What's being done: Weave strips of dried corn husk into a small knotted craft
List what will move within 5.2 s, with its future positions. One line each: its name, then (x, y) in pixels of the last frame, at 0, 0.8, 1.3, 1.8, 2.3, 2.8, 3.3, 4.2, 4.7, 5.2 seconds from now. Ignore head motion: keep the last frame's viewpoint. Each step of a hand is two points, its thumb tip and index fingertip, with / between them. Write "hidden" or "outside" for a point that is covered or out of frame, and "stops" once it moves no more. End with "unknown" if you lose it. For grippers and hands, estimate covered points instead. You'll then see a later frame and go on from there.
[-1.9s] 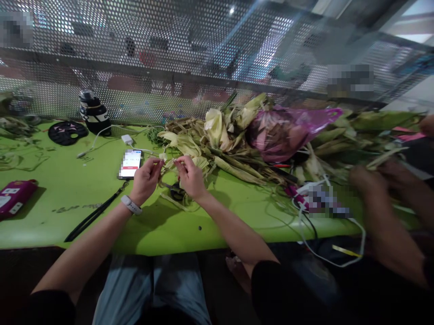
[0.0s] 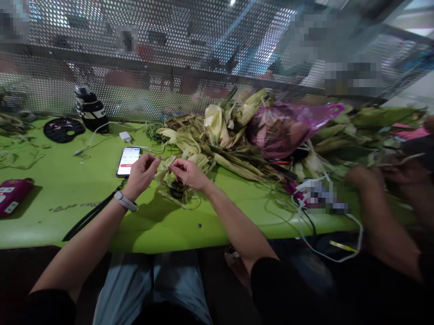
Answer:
left hand: (161, 160)/(158, 167) (167, 166)/(162, 175) (167, 165)/(169, 168) (168, 166)/(170, 167) (165, 163)/(167, 160) (164, 164)/(168, 162) (166, 164)/(171, 160) (171, 171)/(168, 176) (168, 166)/(163, 173) (167, 166)/(164, 171)
right hand: (168, 168)/(172, 172) (170, 169)/(172, 172) (170, 168)/(171, 171) (167, 173)/(167, 174) (169, 173)/(167, 173) (172, 171)/(165, 165) (172, 178)/(166, 170) (172, 167)/(170, 167) (176, 162)/(175, 160) (169, 170)/(170, 171)

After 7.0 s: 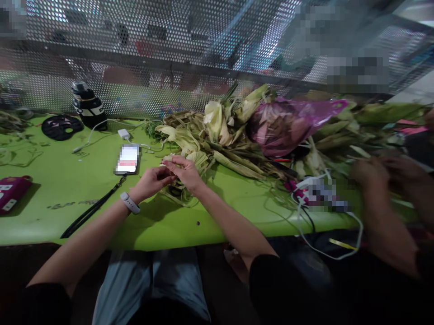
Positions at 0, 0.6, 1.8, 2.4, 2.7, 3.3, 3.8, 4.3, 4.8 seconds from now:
knotted corn husk strips: (172, 174) (172, 174) (167, 165) (166, 164) (165, 164) (166, 165) (166, 163) (164, 161) (162, 162)
right hand: (165, 163)/(162, 163) (166, 161)/(162, 162) (172, 162)/(171, 163) (172, 167)/(171, 167) (168, 168)/(169, 170) (170, 166)/(171, 167) (171, 164)/(171, 164) (166, 169)/(164, 163) (167, 169)/(163, 164)

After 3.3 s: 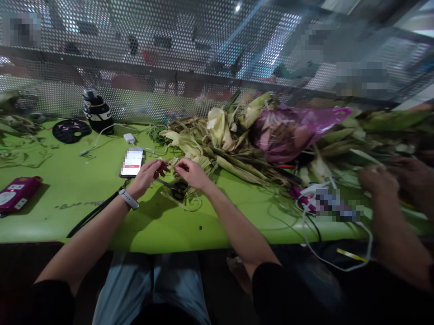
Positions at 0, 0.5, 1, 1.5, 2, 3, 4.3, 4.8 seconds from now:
left hand: (163, 163)/(167, 166) (166, 166)/(171, 165) (168, 169)/(170, 159) (169, 170)/(169, 157) (170, 169)/(170, 158) (166, 168)/(170, 154) (164, 167)/(168, 156) (169, 167)/(166, 181)

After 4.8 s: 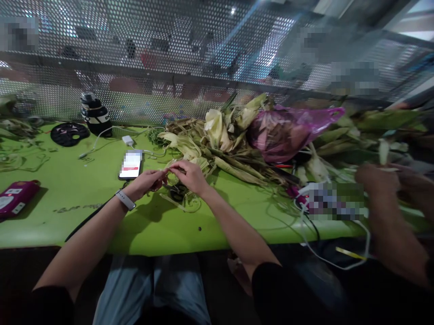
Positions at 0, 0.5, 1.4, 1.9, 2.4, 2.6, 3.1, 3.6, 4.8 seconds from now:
left hand: (168, 169)/(165, 183) (163, 164)/(164, 170) (157, 160)/(157, 165) (159, 162)/(156, 167) (160, 164)/(157, 172) (161, 165)/(158, 172) (164, 167)/(162, 166) (163, 169)/(163, 166) (167, 175)/(170, 173)
right hand: (171, 170)/(169, 170) (168, 173)/(170, 171) (159, 183)/(162, 178) (168, 174)/(168, 176) (169, 173)/(171, 177) (170, 174)/(172, 177) (173, 169)/(175, 173) (177, 166)/(175, 169) (175, 167)/(170, 159)

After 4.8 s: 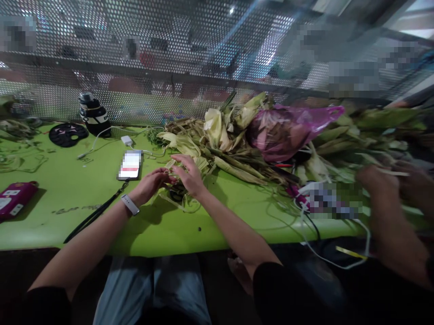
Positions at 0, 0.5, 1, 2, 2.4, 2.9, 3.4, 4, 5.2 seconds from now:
knotted corn husk strips: (171, 172) (162, 174) (170, 170) (167, 168) (164, 170) (164, 167) (165, 167) (167, 169) (171, 169)
left hand: (166, 175)/(169, 173) (160, 168)/(163, 166) (167, 174)/(169, 172) (160, 168)/(160, 170) (156, 169)/(158, 170) (154, 171)/(159, 167) (156, 167)/(159, 163) (160, 164)/(161, 167) (167, 177)/(167, 177)
right hand: (174, 167)/(169, 159) (162, 183)/(158, 184) (175, 164)/(175, 166) (171, 170)/(172, 167) (169, 175)/(169, 173) (173, 171)/(174, 166) (165, 181)/(164, 178) (175, 172)/(176, 173) (180, 163)/(180, 163)

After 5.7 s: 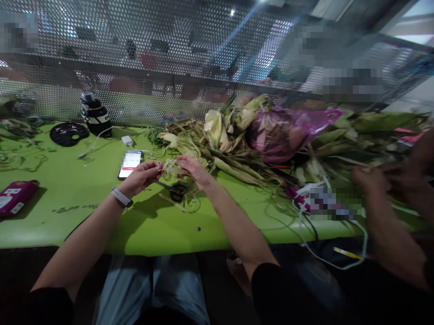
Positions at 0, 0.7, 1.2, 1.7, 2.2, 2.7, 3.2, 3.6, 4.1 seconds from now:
left hand: (162, 169)/(160, 169) (161, 167)/(160, 168) (165, 170)/(159, 168) (168, 174)/(162, 169) (171, 179)/(167, 169) (171, 182)/(168, 172) (171, 180)/(166, 174) (172, 180)/(171, 177) (168, 170)/(171, 172)
right hand: (177, 161)/(176, 161) (190, 160)/(180, 158) (176, 166)/(177, 167) (172, 172)/(172, 174) (172, 174)/(173, 176) (171, 174)/(171, 176) (172, 174)/(171, 176) (169, 172)/(172, 171) (172, 170)/(172, 165)

